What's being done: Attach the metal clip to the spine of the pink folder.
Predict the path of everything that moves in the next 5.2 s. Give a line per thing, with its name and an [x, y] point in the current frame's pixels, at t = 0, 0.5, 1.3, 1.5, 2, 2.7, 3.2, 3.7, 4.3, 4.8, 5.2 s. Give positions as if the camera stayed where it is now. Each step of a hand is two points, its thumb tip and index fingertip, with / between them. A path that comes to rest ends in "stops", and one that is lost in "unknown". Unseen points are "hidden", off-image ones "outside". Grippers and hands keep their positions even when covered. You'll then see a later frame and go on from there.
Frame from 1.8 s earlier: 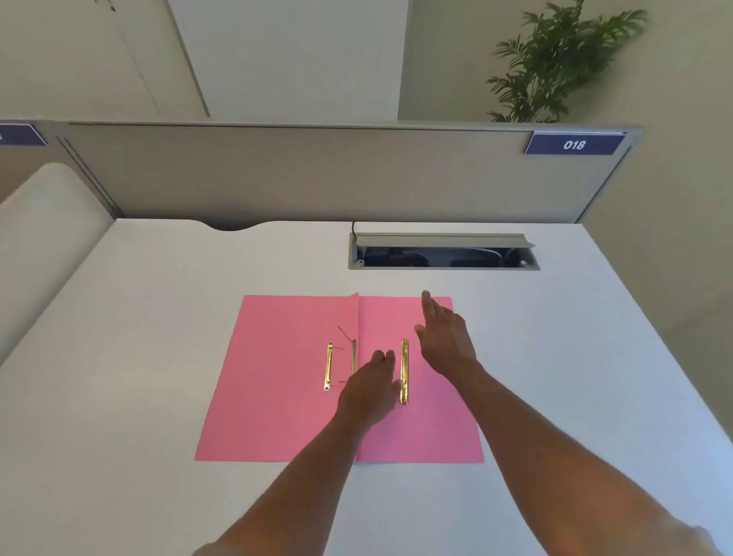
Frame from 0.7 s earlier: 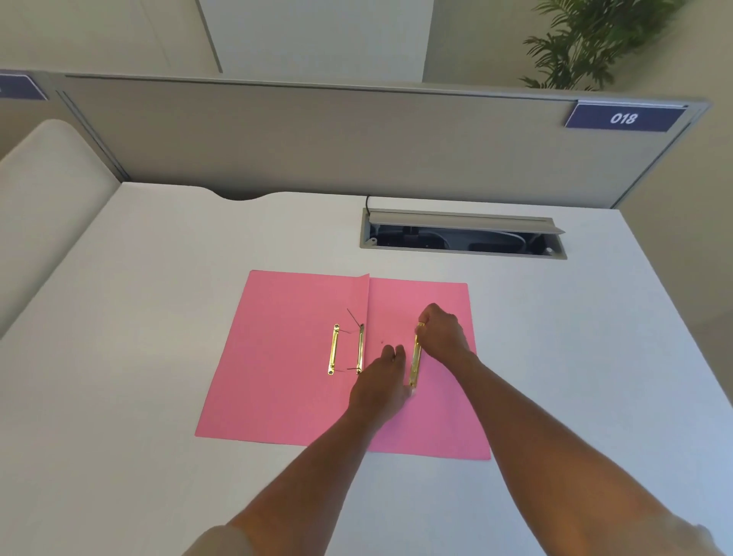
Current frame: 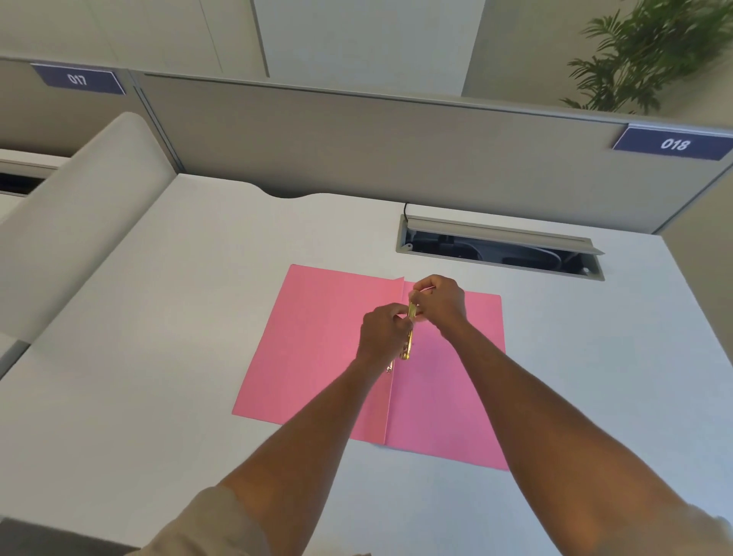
gold metal clip bar: [409, 330] [371, 332] [373, 332] [373, 332] [373, 333] [376, 335] [378, 335] [376, 333] [378, 338] [386, 346] [390, 348]
left hand: [410, 317]/[410, 315] [369, 327]/[373, 330] [369, 328]/[374, 330] [369, 327]/[375, 329] [370, 328]/[376, 330] [373, 329]/[377, 331] [375, 328]/[378, 331] [372, 330]/[378, 333] [377, 332]/[379, 334] [381, 340]/[384, 343] [386, 350]/[387, 339]
right hand: [415, 296]/[416, 294] [398, 315]/[394, 308] [385, 319]/[381, 319] [384, 322]/[379, 322] [384, 321]/[380, 320] [393, 360]/[384, 355] [388, 363]/[377, 363] [386, 362]/[376, 362] [391, 362]/[382, 356] [393, 356]/[393, 358] [393, 359]/[396, 361]

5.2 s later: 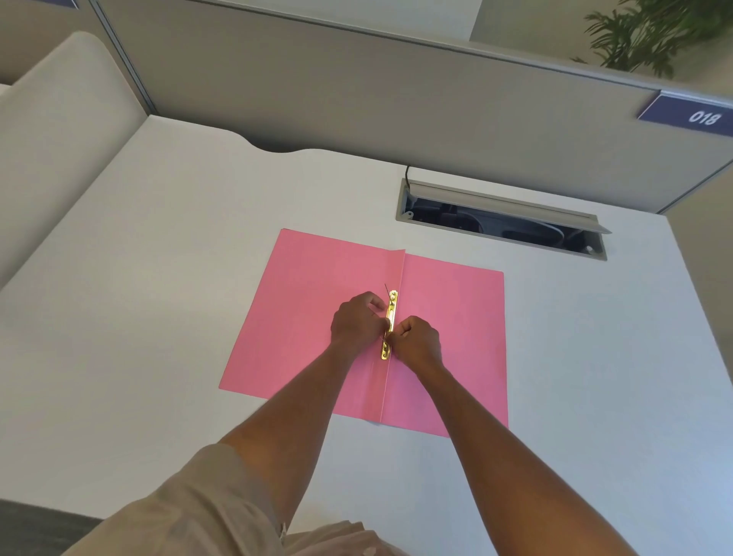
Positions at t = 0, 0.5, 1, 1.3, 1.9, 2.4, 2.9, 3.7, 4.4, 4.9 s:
left hand: [385, 326]/[386, 314] [385, 330]/[393, 313] [387, 333]/[389, 313] [389, 332]/[391, 312] [387, 331]/[389, 312] [387, 332]/[389, 313] [388, 333]/[388, 306] [383, 327]/[389, 300] stops
right hand: [392, 336]/[395, 338] [398, 336]/[398, 338] [404, 298]/[393, 297] [401, 296]/[401, 296] stops

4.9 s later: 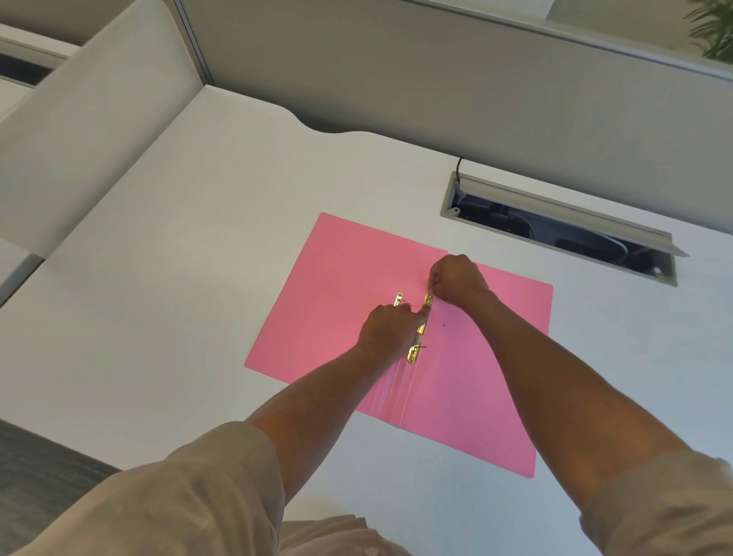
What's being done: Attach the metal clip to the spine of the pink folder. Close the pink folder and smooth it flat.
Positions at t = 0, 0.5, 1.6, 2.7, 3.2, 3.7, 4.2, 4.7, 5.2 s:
left hand: [414, 328]/[425, 298] [413, 330]/[423, 301] [411, 340]/[424, 312] [414, 343]/[425, 309] [414, 347]/[424, 311] [412, 346]/[425, 309] [410, 340]/[426, 308] [415, 348]/[424, 312] [417, 348]/[426, 312]
right hand: [438, 292]/[436, 292] [452, 305]/[453, 291] [428, 372]/[412, 368] [419, 371]/[413, 364] [423, 376]/[411, 361] [421, 362]/[413, 364] [419, 363]/[416, 365] [413, 377]/[417, 379] [449, 363]/[475, 341]

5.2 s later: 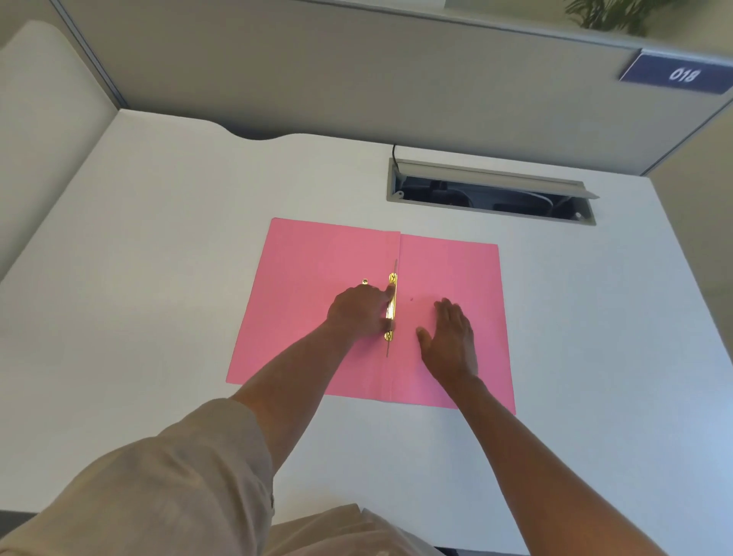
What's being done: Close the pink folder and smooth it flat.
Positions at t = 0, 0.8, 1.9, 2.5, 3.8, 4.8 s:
pink folder: [379, 311] [379, 311] [379, 311] [385, 310] [462, 316] [435, 317]
left hand: [391, 323]/[392, 289] [350, 292]/[343, 269] [248, 270]/[240, 280] [243, 267]/[251, 272] [517, 276]/[517, 252] [507, 311]/[497, 290]
right hand: [423, 330]/[441, 306] [419, 323]/[440, 292] [420, 323]/[440, 292] [418, 324]/[439, 294] [510, 313]/[519, 289] [525, 309]/[532, 287]

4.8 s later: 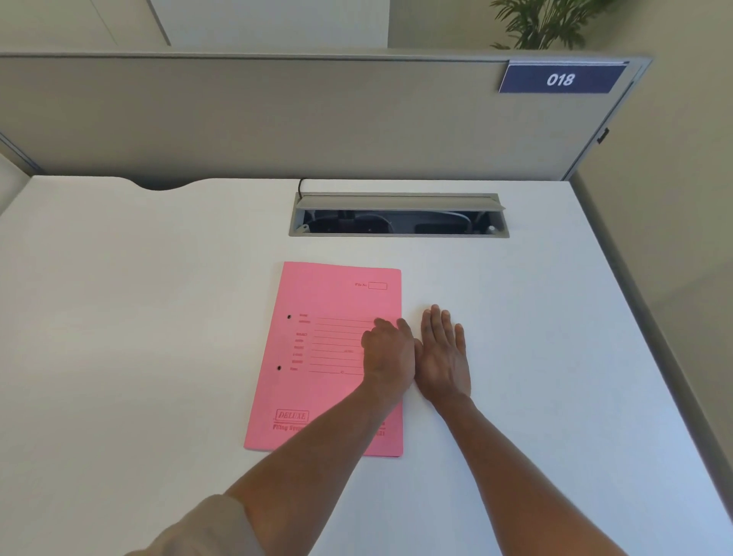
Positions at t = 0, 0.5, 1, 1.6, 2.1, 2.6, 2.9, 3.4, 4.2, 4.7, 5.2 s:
pink folder: [333, 355] [335, 356] [337, 358] [332, 359] [312, 346] [249, 327] [210, 296] [222, 255] [226, 248] stops
left hand: [402, 343]/[394, 321] [366, 351]/[370, 337] [304, 361]/[297, 328] [273, 352]/[275, 328] [251, 349]/[252, 309] [186, 325]/[183, 293] [149, 297]/[160, 271] [170, 248]/[162, 231] [203, 240]/[198, 216] [218, 252]/[210, 228] [219, 256]/[210, 231]
right hand: [422, 340]/[433, 313] [421, 341]/[432, 314] [386, 350]/[393, 317] [375, 357]/[377, 327] [358, 348]/[372, 317] [302, 319]/[314, 289] [269, 288]/[276, 260] [266, 247]/[271, 236] [244, 242]/[259, 218] [241, 252]/[258, 226] [238, 251]/[258, 228]

